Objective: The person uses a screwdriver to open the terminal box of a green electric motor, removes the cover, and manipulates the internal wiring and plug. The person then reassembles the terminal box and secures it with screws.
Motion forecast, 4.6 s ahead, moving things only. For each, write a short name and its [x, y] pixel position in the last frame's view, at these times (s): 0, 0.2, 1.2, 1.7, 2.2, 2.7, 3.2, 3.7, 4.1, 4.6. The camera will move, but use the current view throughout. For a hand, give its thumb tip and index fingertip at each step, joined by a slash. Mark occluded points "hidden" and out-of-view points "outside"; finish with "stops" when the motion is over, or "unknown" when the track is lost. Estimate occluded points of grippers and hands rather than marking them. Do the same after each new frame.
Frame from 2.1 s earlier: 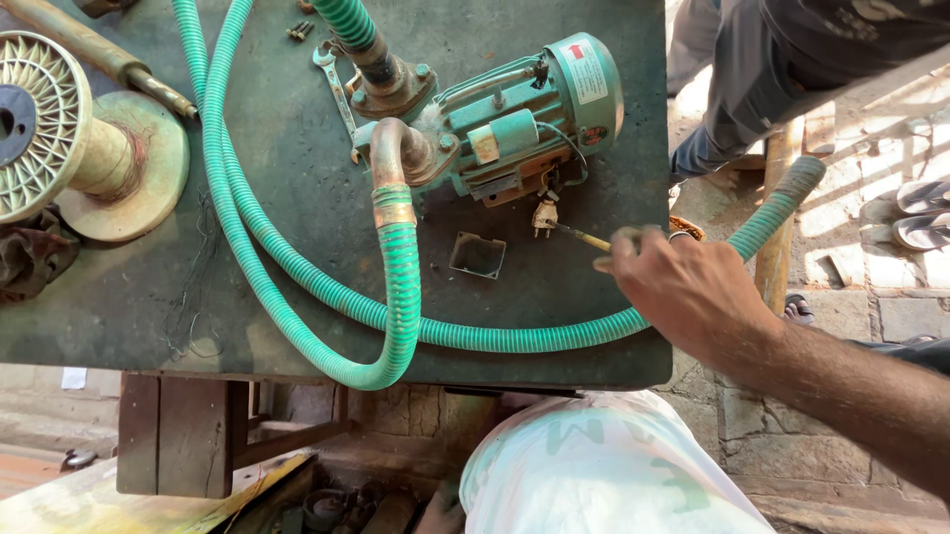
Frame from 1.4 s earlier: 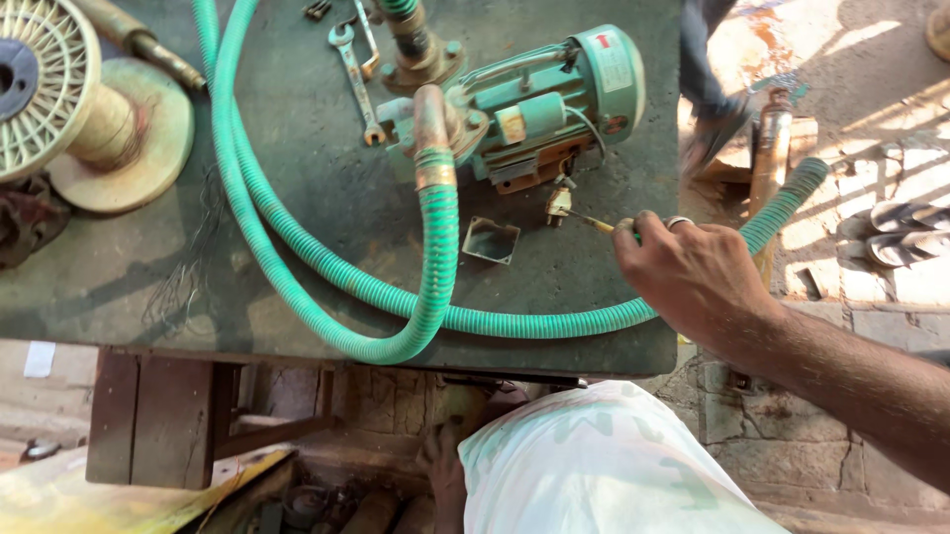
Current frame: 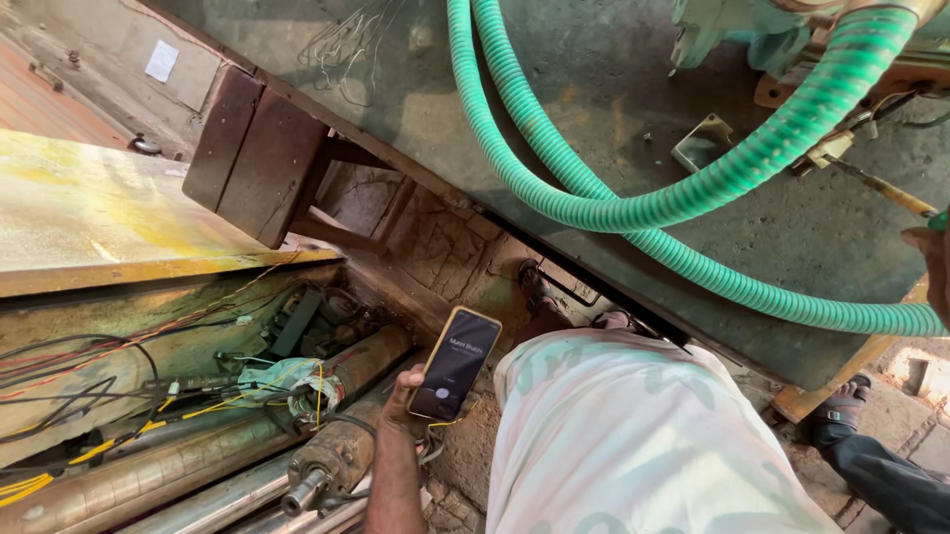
green-handled screwdriver: [917, 208] [917, 207] [899, 209] [901, 210] [907, 217] [917, 234] [909, 256] [931, 244] [916, 239] [916, 249]
off-white plug casing half: [828, 147] [828, 147] [828, 147] [828, 147] [828, 147] [811, 153] [819, 171] stops
stained off-white plug casing half: [825, 150] [825, 150] [825, 150] [825, 150] [825, 150] [806, 151] [815, 169] stops
left hand: [428, 362]/[467, 346] [430, 356]/[484, 336] [488, 409]/[469, 398] [525, 321]/[499, 337] [641, 322]/[643, 306] [802, 175]/[810, 126] [805, 190]/[818, 154] [796, 190]/[811, 153] stops
right hand: [863, 225]/[891, 234] [860, 230]/[893, 237] [945, 252]/outside [930, 246]/outside [902, 249]/outside [909, 263]/outside [938, 305]/outside outside outside [940, 292]/outside

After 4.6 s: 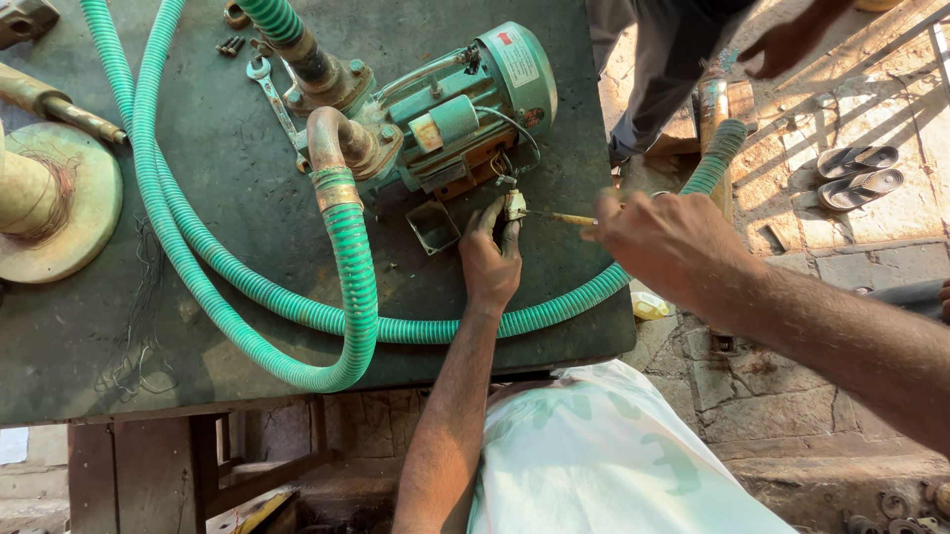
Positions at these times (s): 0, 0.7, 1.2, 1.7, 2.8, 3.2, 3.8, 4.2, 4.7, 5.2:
green-handled screwdriver: [588, 221] [590, 215] [595, 211] [602, 209] [584, 235] [581, 234] [590, 223] [583, 215] [612, 211] [599, 193]
left hand: [516, 223]/[505, 198] [514, 221]/[503, 195] [519, 222]/[498, 186] [519, 218]/[506, 185] [498, 216]/[501, 201] [494, 217]/[502, 202] [512, 221]/[497, 195] [533, 229]/[493, 191] [534, 229]/[490, 197] [527, 219]/[510, 202]
right hand: [620, 236]/[631, 218] [632, 230]/[631, 198] [622, 225]/[630, 201] [621, 232]/[649, 198] [604, 257]/[606, 227] [603, 261]/[608, 232] [607, 253]/[614, 227] [598, 245]/[606, 222] [623, 241]/[635, 219] [594, 228]/[610, 214]

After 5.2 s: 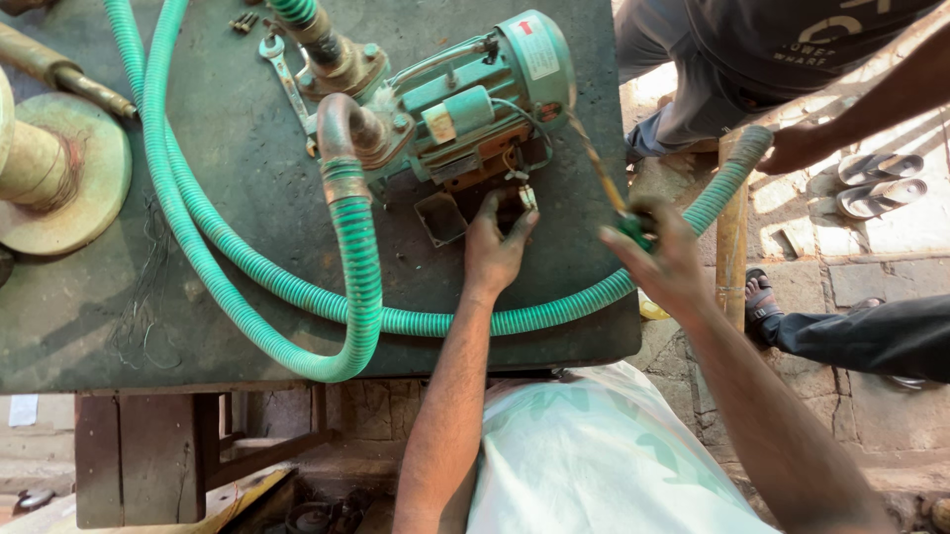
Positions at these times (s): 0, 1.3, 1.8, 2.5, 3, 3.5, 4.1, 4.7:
green-handled screwdriver: [612, 193] [609, 146] [615, 163] [640, 185] [674, 206] [609, 262] [594, 234] [588, 235]
off-white plug casing half: [530, 196] [566, 186] [577, 209] [548, 230] stops
stained off-white plug casing half: [524, 197] [514, 209] [515, 219] hidden hidden [512, 223] stops
metal plug pin insert: hidden [546, 201] [546, 201] [546, 201] [544, 206] [488, 197] stops
left hand: [536, 215]/[520, 196] [525, 224]/[508, 190] [522, 236]/[503, 200] [527, 205]/[514, 189] [529, 199]/[524, 189] [495, 200]/[493, 192] [475, 191]/[488, 192] [481, 194]/[488, 192]
right hand: [604, 228]/[621, 215] [567, 182]/[559, 161] [585, 205]/[582, 201] [613, 236]/[605, 229] [651, 258]/[642, 251] [624, 300]/[624, 268] [620, 260]/[612, 237] [618, 254]/[606, 244]

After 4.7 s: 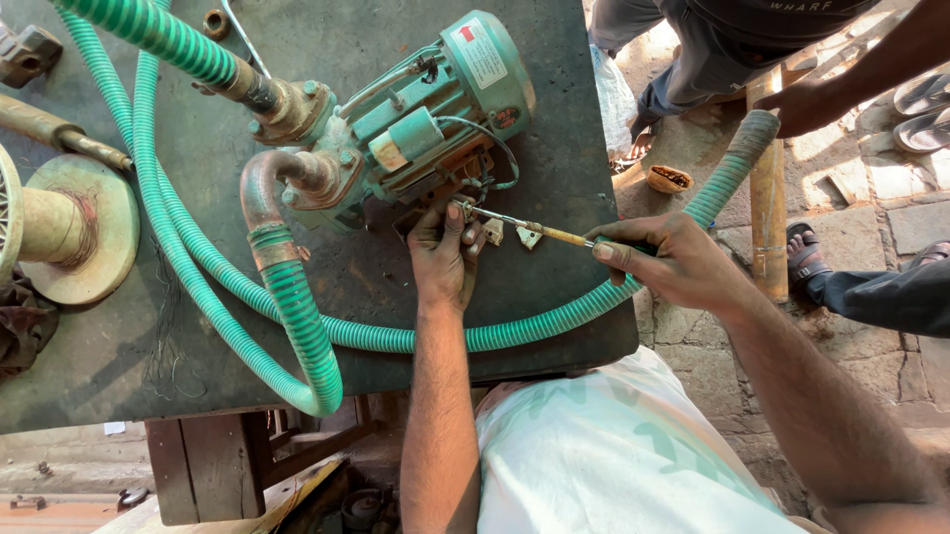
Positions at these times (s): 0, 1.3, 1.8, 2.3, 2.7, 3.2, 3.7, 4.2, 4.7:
green-handled screwdriver: [568, 237] [566, 232] [567, 243] [565, 239] [567, 240] [564, 236] [565, 237] [565, 237] [589, 188]
right hand: [600, 256]/[591, 244] [587, 267]/[610, 237] [588, 275]/[601, 250] [588, 271]/[597, 238] [590, 262]/[599, 237] [585, 255]/[607, 240] [582, 266]/[603, 235] [585, 254]/[600, 239] [576, 236]/[588, 227]

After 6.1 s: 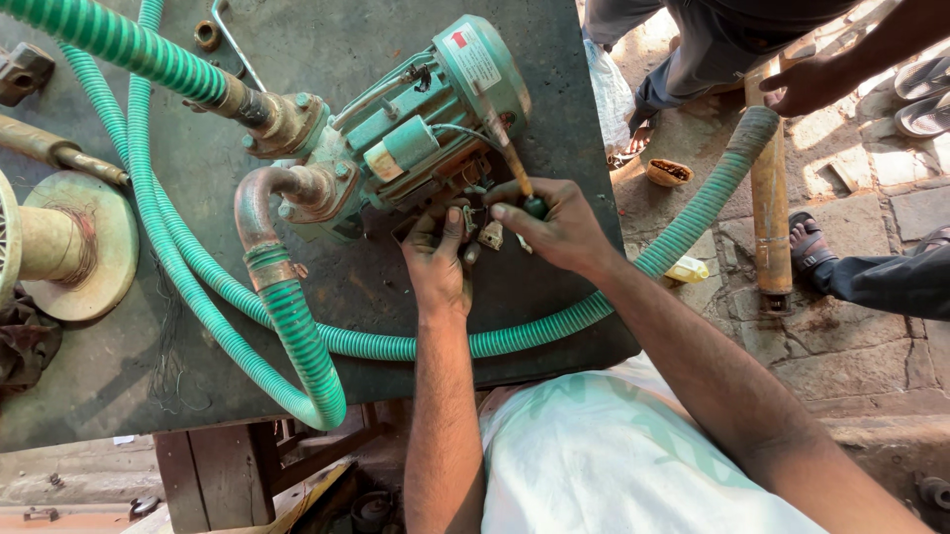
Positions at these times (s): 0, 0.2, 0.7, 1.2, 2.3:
green-handled screwdriver: [515, 163] [486, 183] [469, 201] [512, 147] [692, 195]
metal plug pin insert: [468, 220] [467, 224] [470, 234] [456, 271] [516, 268]
left hand: [457, 211]/[458, 207] [453, 216]/[457, 213] [456, 226]/[462, 226] [444, 260]/[449, 253] [340, 310]/[459, 288]
right hand: [496, 211]/[491, 203] [480, 220]/[475, 202] [481, 232]/[484, 210] [520, 179]/[516, 164] [664, 247]/[657, 227]

